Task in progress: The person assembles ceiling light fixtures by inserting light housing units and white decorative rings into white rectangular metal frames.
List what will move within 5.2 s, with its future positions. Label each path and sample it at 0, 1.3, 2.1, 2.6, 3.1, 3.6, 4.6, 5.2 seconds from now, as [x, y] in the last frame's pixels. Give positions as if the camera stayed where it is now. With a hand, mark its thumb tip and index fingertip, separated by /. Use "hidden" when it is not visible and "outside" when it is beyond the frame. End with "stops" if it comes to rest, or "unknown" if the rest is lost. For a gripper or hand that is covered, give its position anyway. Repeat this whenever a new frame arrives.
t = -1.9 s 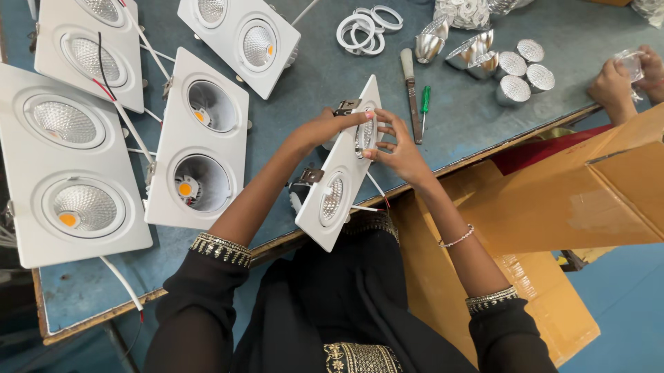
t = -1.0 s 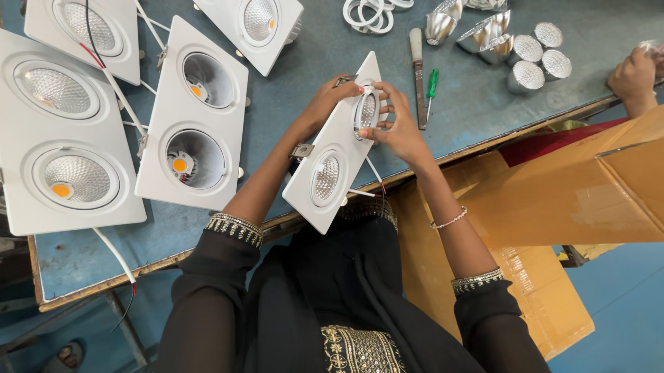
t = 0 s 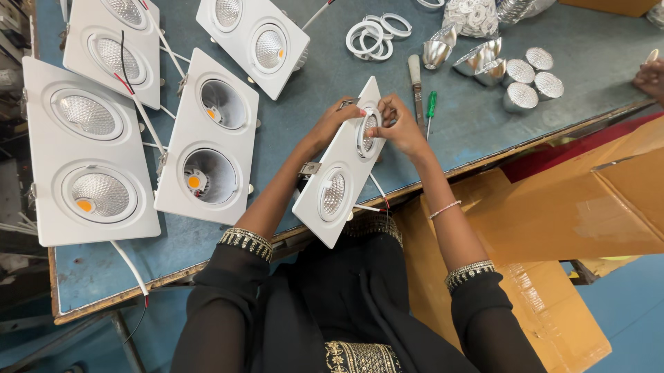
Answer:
white double light fixture with silver reflectors: [341, 164] [342, 164] [346, 166] [347, 167] [345, 166] [352, 161] [328, 166] [414, 45]
left hand: [359, 112]/[362, 106] [358, 114]/[361, 111] [363, 108]/[364, 113] [363, 107]/[366, 111] [362, 107]/[365, 113] [377, 127]/[366, 92] [333, 126]/[312, 85] [296, 157]/[302, 144]
right hand: [365, 136]/[378, 114] [354, 153]/[378, 112] [362, 138]/[374, 81] [376, 130]/[370, 94] [379, 124]/[368, 104] [385, 178]/[392, 181] [338, 227]/[325, 209] [426, 146]/[436, 121]

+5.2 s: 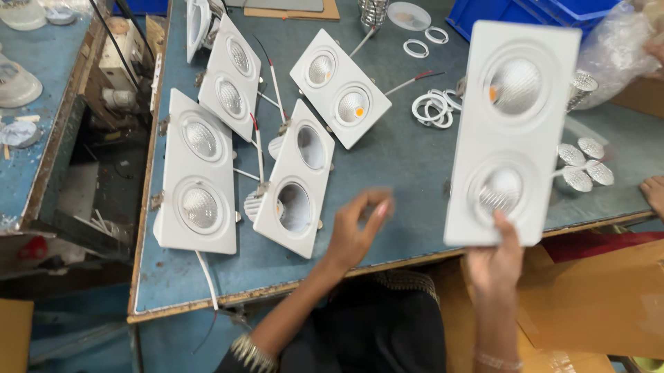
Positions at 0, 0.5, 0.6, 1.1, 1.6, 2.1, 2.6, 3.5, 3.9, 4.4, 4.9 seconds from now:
white double light fixture with silver reflectors: [508, 135] [428, 54] [411, 59] [386, 60] [400, 114] stops
white double light fixture without reflectors: [298, 178] [298, 178] [298, 178] [298, 178] [301, 179] [340, 215] [371, 201] [377, 203] stops
left hand: [385, 208]/[389, 197] [359, 258]/[359, 257] [359, 262]/[359, 261] [364, 260]/[364, 258] [304, 183]/[276, 156] [322, 219]/[324, 191] [359, 201]/[364, 177] stops
right hand: [498, 219]/[504, 198] [449, 80]/[446, 80] [432, 79]/[430, 81] [406, 89]/[410, 84] [364, 216]/[360, 214] [393, 244]/[389, 240] [336, 258]/[343, 235] [311, 236]/[336, 211] [312, 236]/[335, 211] [344, 236]/[346, 221] [319, 242]/[338, 214]

